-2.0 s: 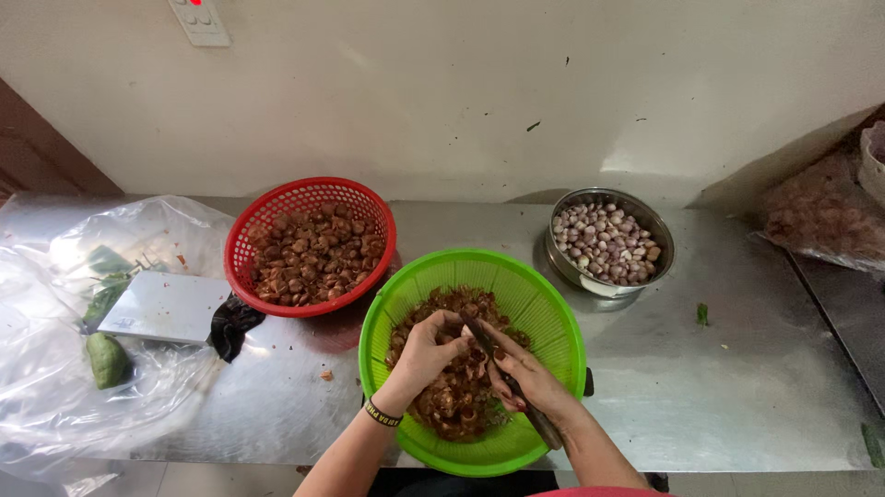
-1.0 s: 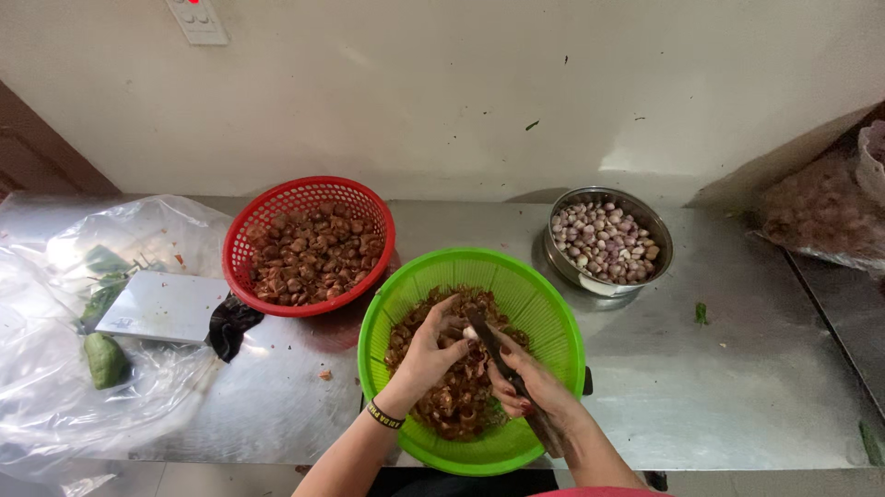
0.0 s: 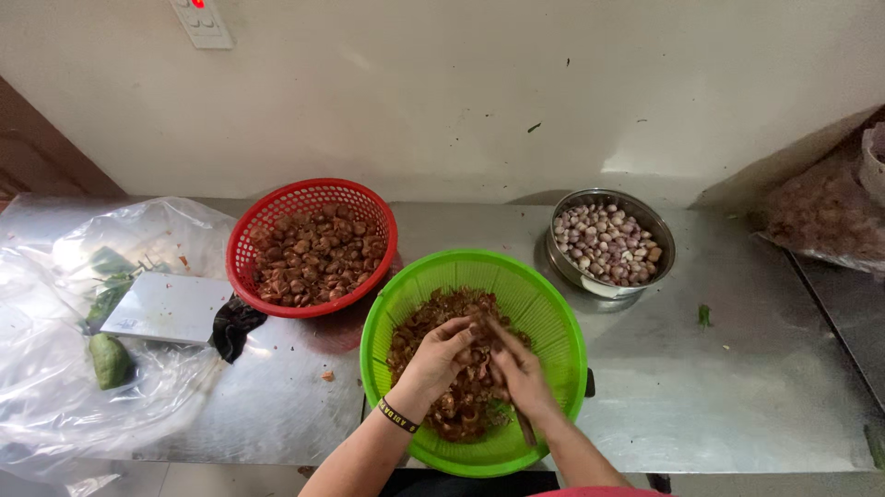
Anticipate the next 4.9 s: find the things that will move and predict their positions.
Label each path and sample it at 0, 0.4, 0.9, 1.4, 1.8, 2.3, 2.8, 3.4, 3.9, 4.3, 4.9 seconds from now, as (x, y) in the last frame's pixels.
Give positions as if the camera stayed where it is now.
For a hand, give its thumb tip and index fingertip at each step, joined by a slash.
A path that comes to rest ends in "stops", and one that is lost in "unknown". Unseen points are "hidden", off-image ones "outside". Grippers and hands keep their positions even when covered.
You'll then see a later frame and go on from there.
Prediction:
dark-bladed knife: (507, 377) (492, 376) (512, 365) (497, 369) (506, 372) (508, 384) (517, 374) (515, 373) (510, 377) (508, 377) (524, 360)
right hand: (498, 353)/(493, 323) (479, 361)/(487, 320) (509, 334)/(497, 318) (482, 357)/(482, 315) (492, 349)/(490, 315) (493, 354)/(485, 316) (508, 342)/(483, 327) (506, 343)/(487, 349) (503, 347)/(486, 322) (502, 354)/(482, 328) (510, 330)/(496, 306)

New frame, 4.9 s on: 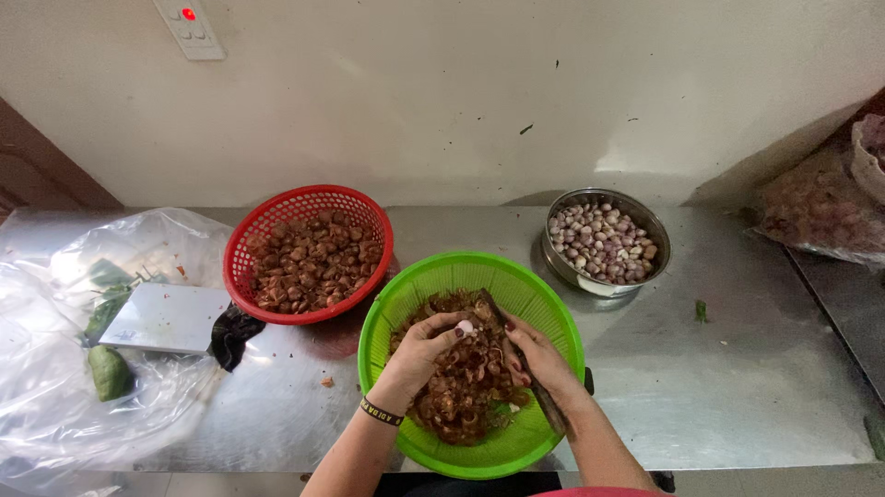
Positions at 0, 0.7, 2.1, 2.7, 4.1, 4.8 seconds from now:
dark-bladed knife: (523, 360) (521, 352) (518, 331) (498, 360) (503, 374) (505, 384)
small shallot: (465, 327) (488, 327) hidden hidden hidden hidden
small shallot: hidden hidden (498, 320) (465, 322) stops
right hand: (508, 331)/(494, 308) (491, 340)/(486, 323) (499, 318)/(506, 278) (482, 359)/(482, 316) (500, 349)/(483, 316) (497, 358)/(485, 324)

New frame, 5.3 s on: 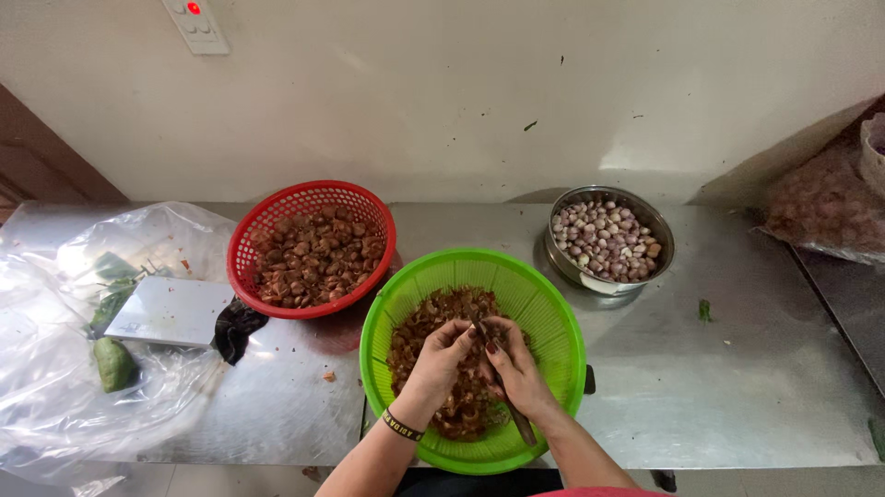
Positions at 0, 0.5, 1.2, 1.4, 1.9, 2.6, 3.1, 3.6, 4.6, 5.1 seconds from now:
left hand: (471, 332)/(477, 331) (465, 320)/(471, 319) (467, 333)/(473, 320) (467, 336)/(473, 322) (468, 324)/(468, 320) (467, 320)/(472, 320) (470, 321)/(474, 323) (471, 325)/(474, 325) (464, 319)/(471, 311) (468, 327)/(478, 318)
right hand: (491, 347)/(485, 325) (490, 351)/(487, 317) (497, 350)/(483, 317) (505, 343)/(481, 321) (499, 341)/(489, 316) (495, 344)/(481, 310) (508, 340)/(483, 328) (505, 346)/(486, 322) (498, 355)/(493, 317) (492, 357)/(491, 320)

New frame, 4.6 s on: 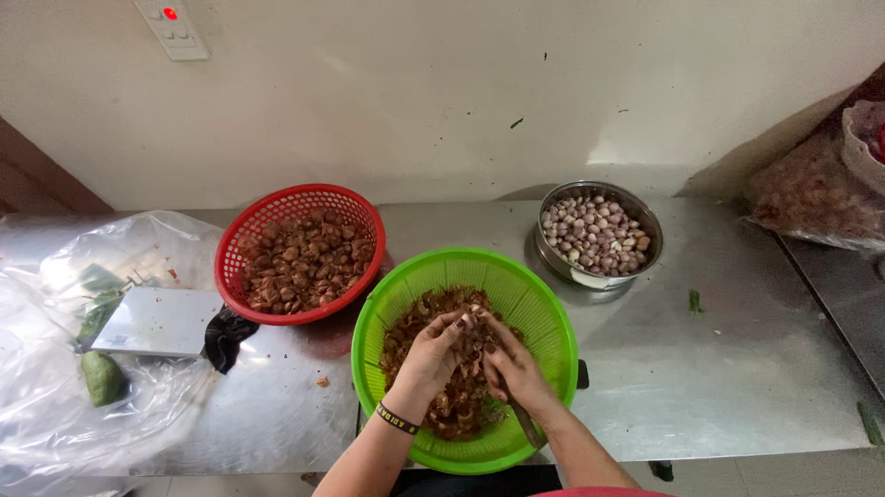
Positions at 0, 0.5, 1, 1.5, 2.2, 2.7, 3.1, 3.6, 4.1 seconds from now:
dark-bladed knife: (503, 380) (501, 374) (501, 373) (511, 372) (506, 351) (539, 342) (493, 371) (499, 373) (493, 367)
left hand: (457, 319)/(464, 310) (461, 327)/(471, 318) (469, 329)/(475, 318) (454, 317)/(470, 306) (469, 339)/(473, 325) (455, 327)/(457, 309) (456, 329)/(457, 320) (460, 329)/(460, 318) (466, 326)/(472, 311)
right hand: (492, 354)/(486, 316) (486, 356)/(484, 319) (482, 355)/(486, 318) (500, 335)/(481, 331) (481, 342)/(476, 298) (521, 313)/(513, 314) (474, 364)/(479, 322) (485, 344)/(483, 320) (491, 342)/(478, 327)

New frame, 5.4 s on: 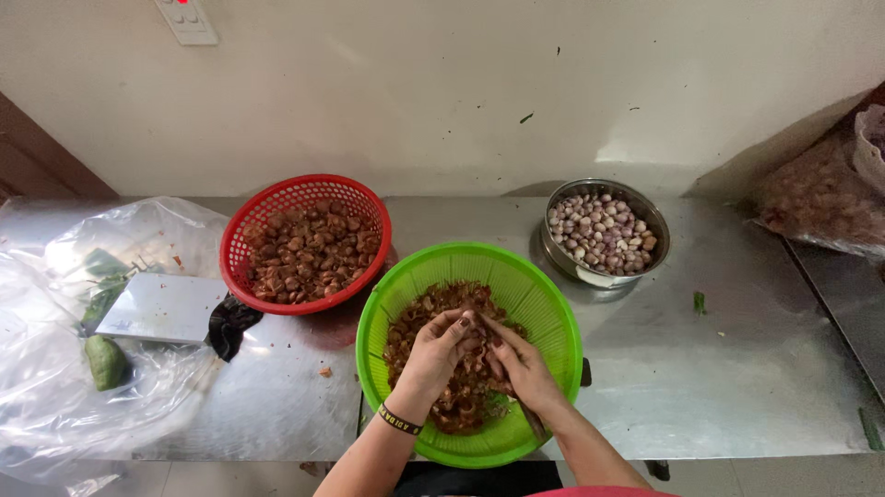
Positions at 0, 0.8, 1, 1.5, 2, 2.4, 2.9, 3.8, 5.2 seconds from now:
dark-bladed knife: (507, 376) (507, 372) (509, 366) (506, 368) (501, 373) (511, 368) (509, 369) (522, 361) (578, 323)
small shallot: (469, 319) (468, 322) (470, 321) (470, 318) (471, 319) (472, 321) (472, 324) (458, 318) (546, 289)
left hand: (461, 321)/(469, 312) (463, 327)/(459, 297) (461, 328)/(462, 302) (460, 320)/(465, 306) (463, 319)/(466, 309) (462, 321)/(467, 307) (470, 323)/(472, 301) (449, 320)/(457, 307) (446, 298)/(455, 293)
right hand: (495, 340)/(484, 314) (498, 341)/(484, 320) (506, 341)/(485, 324) (505, 349)/(490, 317) (498, 351)/(483, 314) (506, 338)/(484, 329) (501, 340)/(482, 318) (510, 331)/(504, 307) (548, 296)/(548, 287)

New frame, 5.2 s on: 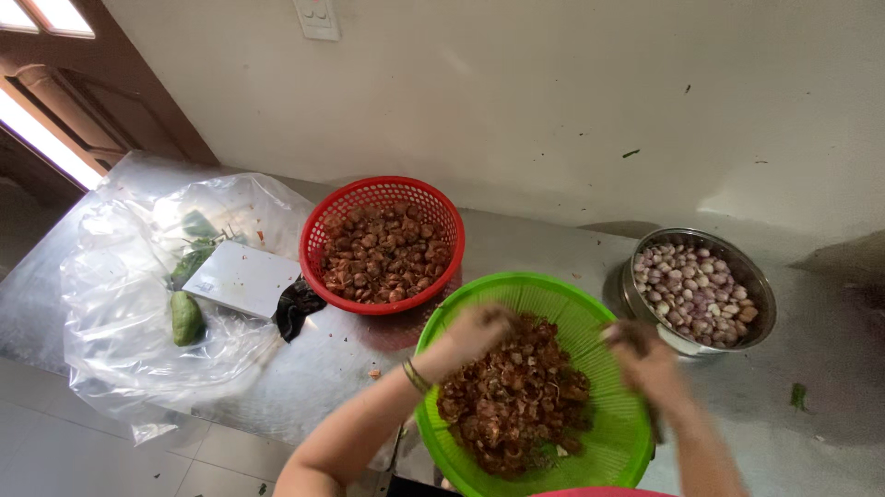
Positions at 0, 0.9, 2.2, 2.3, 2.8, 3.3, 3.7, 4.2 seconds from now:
dark-bladed knife: (642, 380) (550, 394) (552, 408) (546, 393) (547, 406) (539, 399) (536, 390) (551, 410)
small shallot: hidden (498, 306) (525, 348) (520, 346) (525, 357) stops
left hand: (504, 322)/(513, 319) (493, 308)/(508, 293) (521, 359)/(524, 346) (517, 353)/(520, 345) (521, 359)/(526, 348) (514, 357)/(528, 361) (512, 360)/(523, 349) (517, 371)/(518, 354)
right hand: (613, 343)/(613, 333) (545, 379)/(547, 338) (543, 370)/(541, 342) (531, 384)/(542, 343) (533, 403)/(545, 357) (530, 395)/(536, 367) (532, 386)/(536, 357) (562, 376)/(533, 360)

